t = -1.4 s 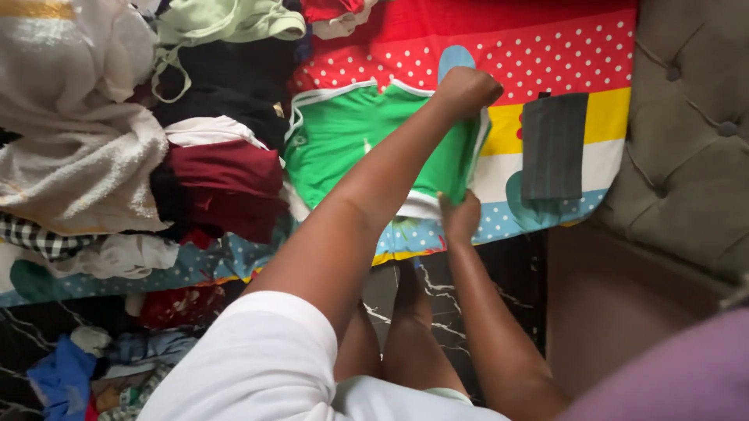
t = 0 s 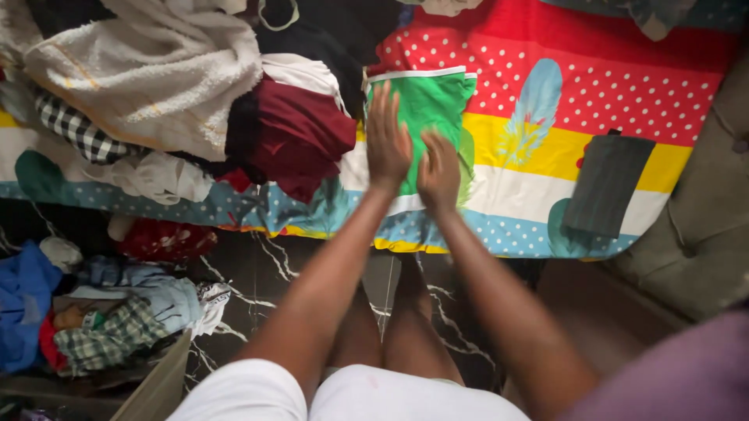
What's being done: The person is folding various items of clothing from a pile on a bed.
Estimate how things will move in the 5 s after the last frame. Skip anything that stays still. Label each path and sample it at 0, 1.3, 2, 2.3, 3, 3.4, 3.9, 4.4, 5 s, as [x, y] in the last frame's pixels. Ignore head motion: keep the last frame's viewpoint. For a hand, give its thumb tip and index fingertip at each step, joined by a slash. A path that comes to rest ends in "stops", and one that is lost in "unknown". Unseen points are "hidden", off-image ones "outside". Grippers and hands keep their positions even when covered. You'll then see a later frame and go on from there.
green shorts with white trim: [421, 131] [434, 141] [490, 79] [453, 144] [446, 132] [444, 129] [439, 129] [440, 138] [451, 120]
left hand: [404, 123]/[392, 92] [405, 112]/[412, 109] [437, 71]/[436, 60] [423, 135]/[414, 127] [442, 131]/[444, 97] [419, 112]/[405, 77] [411, 132]/[397, 104] [417, 129]/[411, 124] [426, 150]/[426, 151]
right hand: [423, 154]/[425, 137] [473, 110]/[460, 110] [515, 108]/[513, 100] [490, 150]/[483, 148] [449, 136]/[470, 112] [458, 132]/[493, 103] [446, 123]/[467, 94] [443, 135]/[454, 128] [414, 137]/[414, 109]

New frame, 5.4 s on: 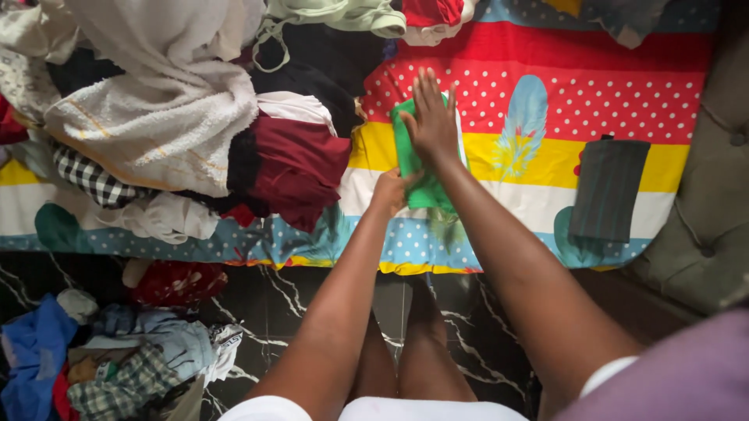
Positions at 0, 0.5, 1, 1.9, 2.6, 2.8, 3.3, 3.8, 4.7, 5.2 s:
green shorts with white trim: [426, 153] [435, 152] [434, 158] [428, 159] [437, 161] [433, 157] [546, 168] [632, 210] [647, 214] [635, 219]
left hand: [419, 175]/[418, 168] [415, 106]/[412, 108] [421, 137]/[414, 105] [433, 199]/[421, 167] [414, 144]/[388, 123] [423, 157]/[401, 159] [531, 176]/[521, 159] [605, 217]/[597, 207] [650, 201]/[652, 187] [640, 205]/[654, 182]
right hand: [395, 118]/[409, 80] [423, 178]/[449, 144] [428, 159]/[450, 125] [411, 156]/[414, 127] [457, 145]/[478, 131] [436, 163]/[463, 155] [540, 181]/[544, 163] [633, 217]/[635, 214] [598, 232]/[625, 215] [588, 224]/[633, 214]

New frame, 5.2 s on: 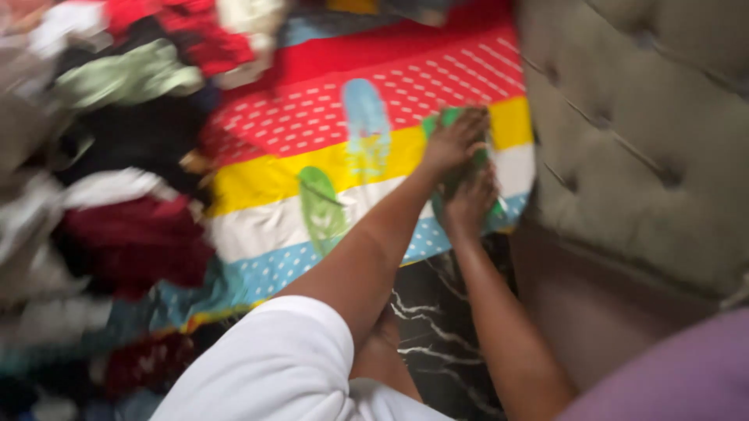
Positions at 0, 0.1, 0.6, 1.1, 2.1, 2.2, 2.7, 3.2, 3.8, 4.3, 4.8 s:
green shorts with white trim: [461, 164] [454, 178] [431, 171] stops
pale green camisole: [126, 75] [126, 75] [126, 75] [141, 42] [203, 72] [208, 66] [244, 138] [253, 85] [288, 143] [228, 103] [250, 89]
left hand: [483, 145]/[487, 117] [468, 149]/[473, 115] [272, 198]/[261, 171] [156, 129]/[150, 112] [60, 167]/[11, 151] [55, 159]/[33, 142] [171, 180]/[106, 133] [81, 185]/[73, 185] [204, 241]/[154, 197] [159, 204]/[67, 112] [65, 166]/[103, 145]
right hand: [438, 182]/[477, 156] [435, 185]/[464, 160] [287, 188]/[290, 160] [140, 110]/[135, 89] [64, 119]/[67, 118] [149, 93]/[132, 89] [124, 187]/[98, 178] [298, 108]/[289, 113] [116, 224]/[128, 199] [156, 262]/[166, 233] [225, 197]/[185, 172]

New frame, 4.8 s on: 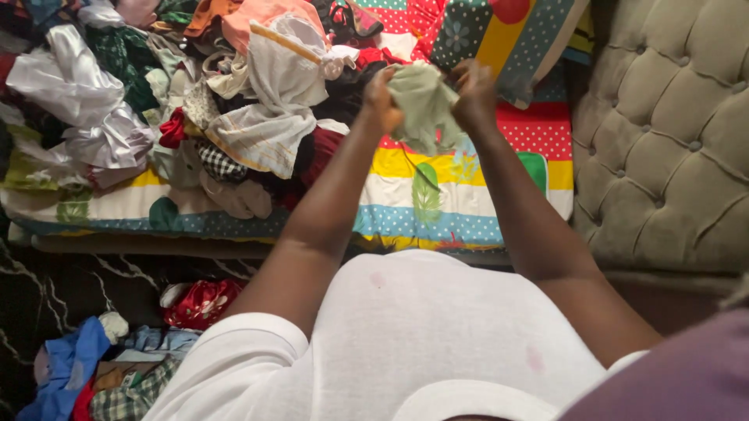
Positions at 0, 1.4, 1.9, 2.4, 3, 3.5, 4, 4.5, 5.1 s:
pale green camisole: [423, 105] [411, 120] [424, 110] [400, 96] [426, 115] [428, 122] [417, 141] [410, 131] [400, 106]
left hand: [394, 68]/[412, 67] [421, 93]/[418, 83] [355, 59]/[343, 56] [312, 22]/[314, 32] [352, 87]/[339, 74] [358, 95]/[351, 87] [423, 99]/[416, 97] [419, 103]/[417, 86] [365, 125]/[376, 120]
right hand: [457, 92]/[456, 73] [427, 108]/[429, 81] [527, 39]/[529, 56] [489, 109]/[505, 102] [520, 96]/[523, 93] [506, 101]/[515, 97] [429, 105]/[431, 106] [425, 130]/[424, 83] [431, 131]/[428, 119]

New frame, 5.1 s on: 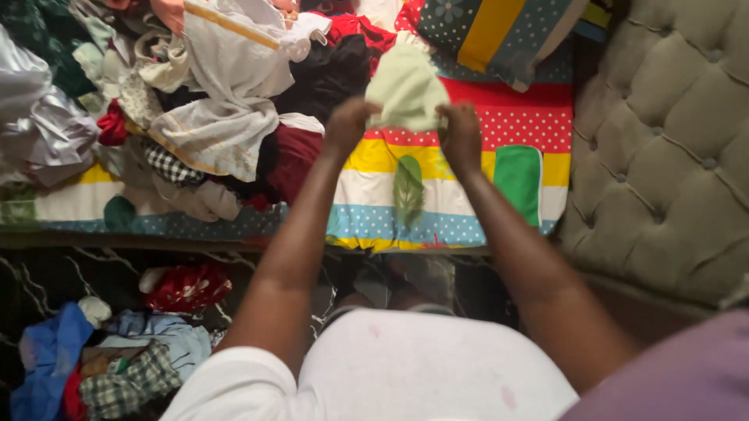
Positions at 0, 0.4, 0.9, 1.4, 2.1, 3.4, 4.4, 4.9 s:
pale green camisole: [406, 91] [384, 150] [387, 156] [387, 165] [387, 154] [394, 172] [395, 139] [394, 134]
left hand: [364, 114]/[376, 109] [360, 211]/[359, 200] [369, 202]/[371, 193] [356, 211]/[359, 206] [381, 202]/[379, 193] [347, 210]/[336, 211] [345, 162]/[339, 154] [340, 110]/[339, 113]
right hand: [443, 123]/[440, 110] [398, 213]/[396, 204] [400, 204]/[401, 196] [410, 223]/[410, 217] [372, 210]/[384, 180] [451, 213]/[446, 209] [464, 166]/[461, 158] [447, 111]/[448, 116]

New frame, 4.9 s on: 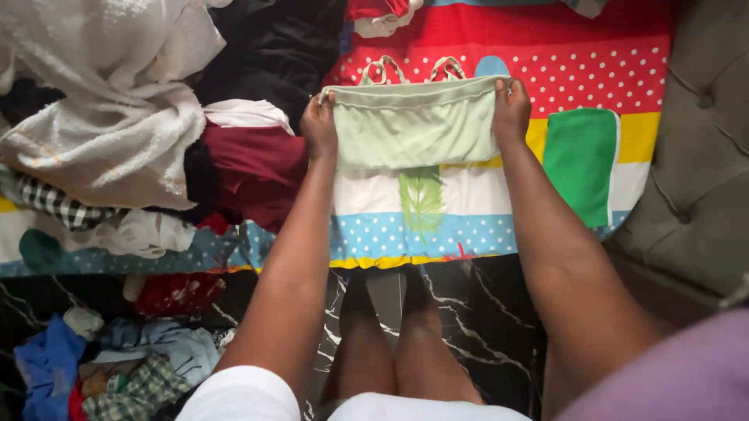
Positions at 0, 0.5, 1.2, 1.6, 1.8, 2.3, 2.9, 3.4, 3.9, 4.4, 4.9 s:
pale green camisole: [414, 123] [415, 122] [417, 139] [416, 145] [415, 144] [427, 162] [428, 166] [378, 159] [374, 159] stops
left hand: [331, 94]/[331, 95] [373, 123]/[357, 101] [355, 164]/[340, 126] [335, 183]/[343, 157] [324, 184]/[333, 166] [333, 132]/[330, 132] [367, 163]/[333, 144] [441, 124]/[431, 111] [344, 136]/[321, 116] [371, 163]/[351, 132] [383, 181]/[364, 157]
right hand: [498, 79]/[498, 85] [457, 105]/[477, 79] [473, 147]/[500, 111] [488, 187]/[485, 153] [507, 182]/[489, 157] [527, 143]/[527, 133] [497, 173]/[506, 167] [426, 170]/[438, 154] [339, 181]/[340, 165] [371, 173]/[382, 136] [410, 155]/[425, 147]

